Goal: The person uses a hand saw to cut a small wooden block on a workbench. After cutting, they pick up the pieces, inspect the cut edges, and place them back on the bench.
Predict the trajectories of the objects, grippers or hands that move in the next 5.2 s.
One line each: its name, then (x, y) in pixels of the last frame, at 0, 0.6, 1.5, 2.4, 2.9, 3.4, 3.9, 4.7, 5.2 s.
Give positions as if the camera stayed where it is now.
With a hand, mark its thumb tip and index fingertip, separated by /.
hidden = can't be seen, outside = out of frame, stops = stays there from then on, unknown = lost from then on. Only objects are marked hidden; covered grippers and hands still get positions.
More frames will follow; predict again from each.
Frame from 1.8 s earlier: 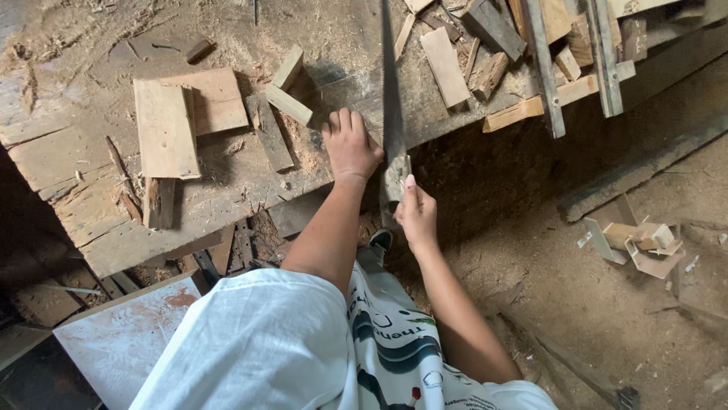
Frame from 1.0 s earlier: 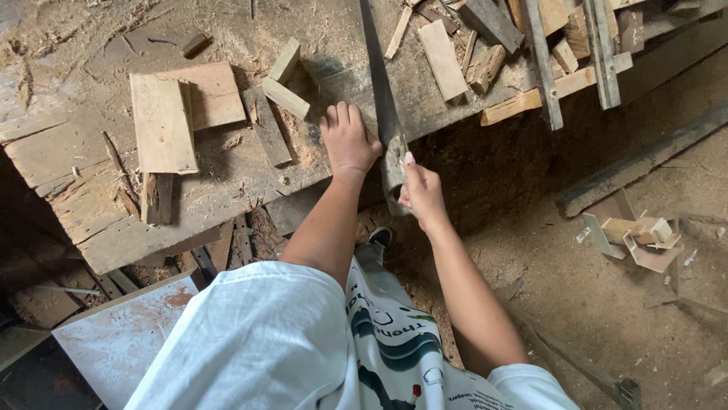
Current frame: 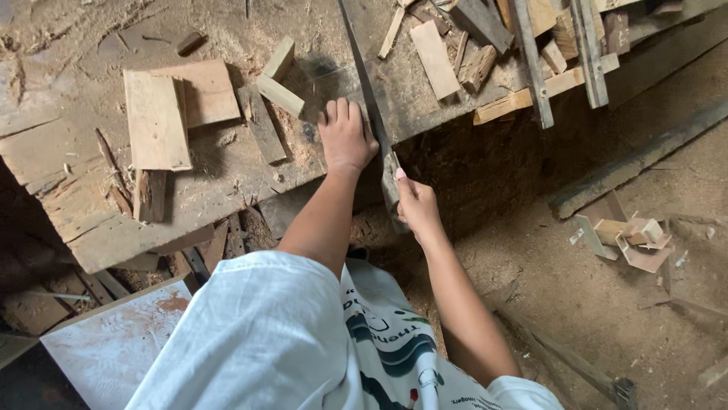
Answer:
hand saw: (367, 97) (405, 249) (381, 125) (384, 124) (374, 120) (371, 121) (397, 238) (370, 106) (373, 134)
left hand: (366, 138)/(354, 115) (356, 122)/(350, 114) (355, 122)/(341, 91) stops
right hand: (399, 178)/(393, 196) (439, 324)/(432, 330) (403, 185)/(389, 177) (405, 179)/(389, 187) (398, 179)/(383, 170) (392, 178)/(381, 172) (428, 311)/(420, 319) (394, 166)/(380, 176) (396, 208)/(386, 205)

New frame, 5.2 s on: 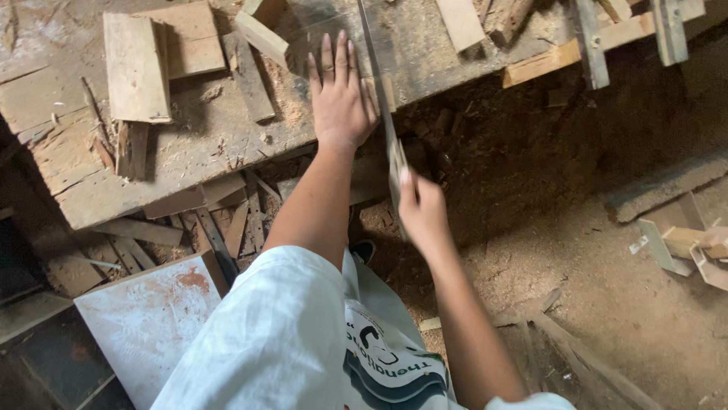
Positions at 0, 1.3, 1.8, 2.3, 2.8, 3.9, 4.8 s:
hand saw: (380, 91) (374, 57) (387, 129) (433, 230) (384, 66) (442, 218) (385, 110)
right hand: (402, 177)/(394, 176) (396, 130)/(388, 130) (401, 208)/(400, 197) (444, 318)/(440, 307) (411, 122)/(395, 143) (452, 310)/(440, 313) (407, 188)/(399, 197)

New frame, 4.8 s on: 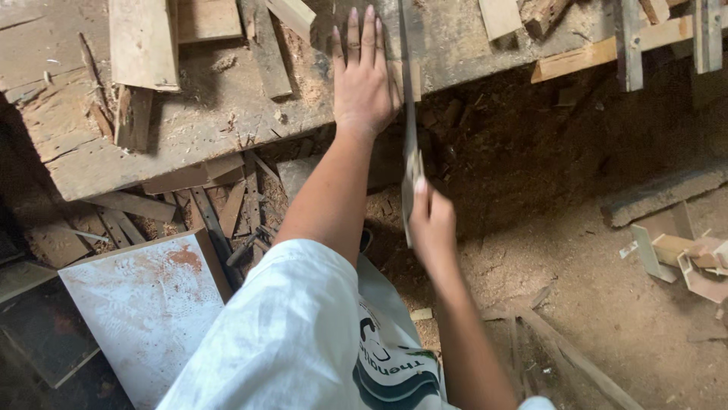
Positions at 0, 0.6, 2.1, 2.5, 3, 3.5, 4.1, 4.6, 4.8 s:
hand saw: (408, 102) (408, 274) outside stops
small flat wooden block: (398, 82) (396, 82) (418, 69) (439, 60) (445, 92) (466, 62) (389, 120) (370, 104) (373, 107)
small narrow wood offcut: hidden hidden (501, 86) (545, 80) (574, 123) (597, 85) (603, 41) outside outside
left hand: (394, 65)/(374, 19) (385, 70)/(374, 18) (425, 95)/(424, 66) (450, 77)/(442, 52) (451, 103)/(451, 80) (470, 91)/(457, 87) (409, 141)/(405, 101) (389, 129)/(379, 74) (390, 129)/(378, 85)
right hand: (419, 185)/(408, 194) (436, 345)/(432, 339) (465, 85)/(452, 76) (495, 72)/(482, 82) (520, 103)/(491, 117) (518, 65)/(509, 93) (550, 39)/(529, 60) (453, 39)/(441, 30) (462, 94)/(436, 55)

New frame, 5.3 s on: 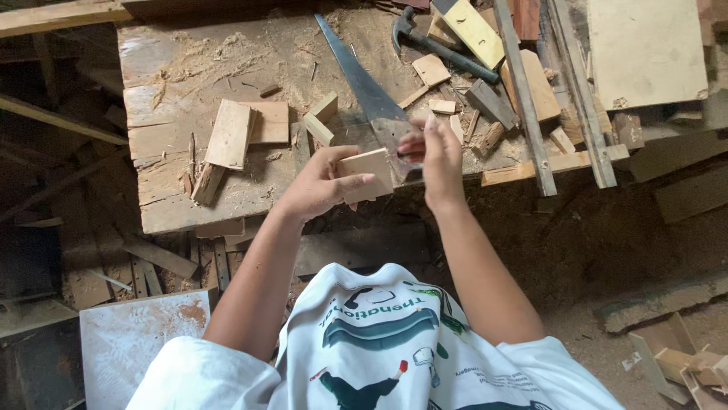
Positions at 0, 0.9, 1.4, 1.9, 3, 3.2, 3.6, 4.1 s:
small flat wooden block: (365, 175) (402, 196) (376, 149) (369, 147) (364, 156) stops
L-shaped joined wooden piece: (318, 118) (327, 110) (354, 151) stops
left hand: (374, 179)/(375, 162) (335, 121)/(318, 113) (342, 170)/(341, 128) (365, 173)/(343, 131) (362, 171)/(358, 137) (360, 171)/(358, 137) (361, 172)/(358, 136) (358, 172)/(352, 134)
right hand: (411, 135)/(400, 131) (411, 211)/(411, 210) (381, 165)/(388, 161) (365, 168)/(377, 154) (366, 177)/(368, 156) (366, 178)/(368, 161) (365, 173)/(374, 153) (369, 174)/(366, 140)

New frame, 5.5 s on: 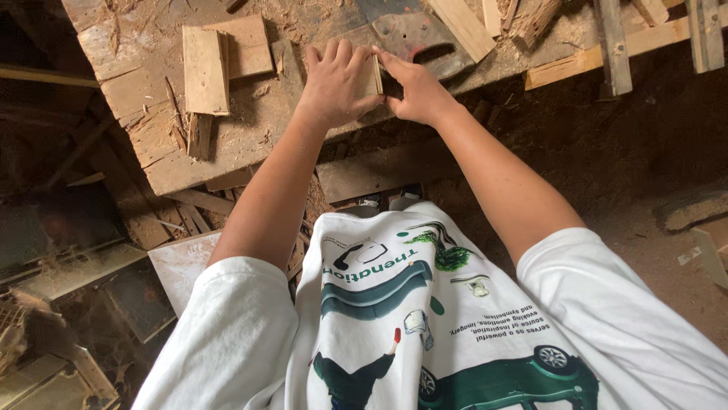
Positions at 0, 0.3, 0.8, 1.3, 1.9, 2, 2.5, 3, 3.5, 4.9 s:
left hand: (379, 98)/(365, 46) (378, 98)/(363, 47) (384, 101)/(365, 45) (346, 100)/(368, 53) (351, 110)/(356, 51) (344, 114)/(346, 50) (334, 117)/(325, 52) (330, 128)/(320, 51) (328, 127)/(321, 52) (325, 120)/(321, 45)

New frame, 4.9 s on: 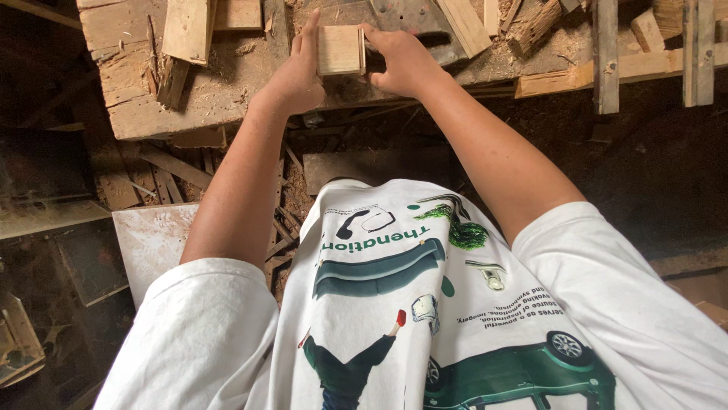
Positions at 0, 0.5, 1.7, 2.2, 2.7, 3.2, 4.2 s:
small flat wooden block: (362, 51) (362, 51) (319, 55) (316, 61) (315, 58) (317, 58) (322, 45)
left hand: (304, 89)/(310, 8) (304, 89)/(310, 8) (337, 82)/(310, 24) (331, 82)/(312, 32) (337, 74)/(315, 30) (333, 74)/(317, 27) (334, 69)/(327, 13)
right hand: (373, 77)/(365, 18) (374, 77)/(366, 18) (357, 70)/(319, 21) (352, 67)/(324, 19) (355, 68)/(327, 22) (385, 76)/(366, 13) (367, 73)/(359, 14)

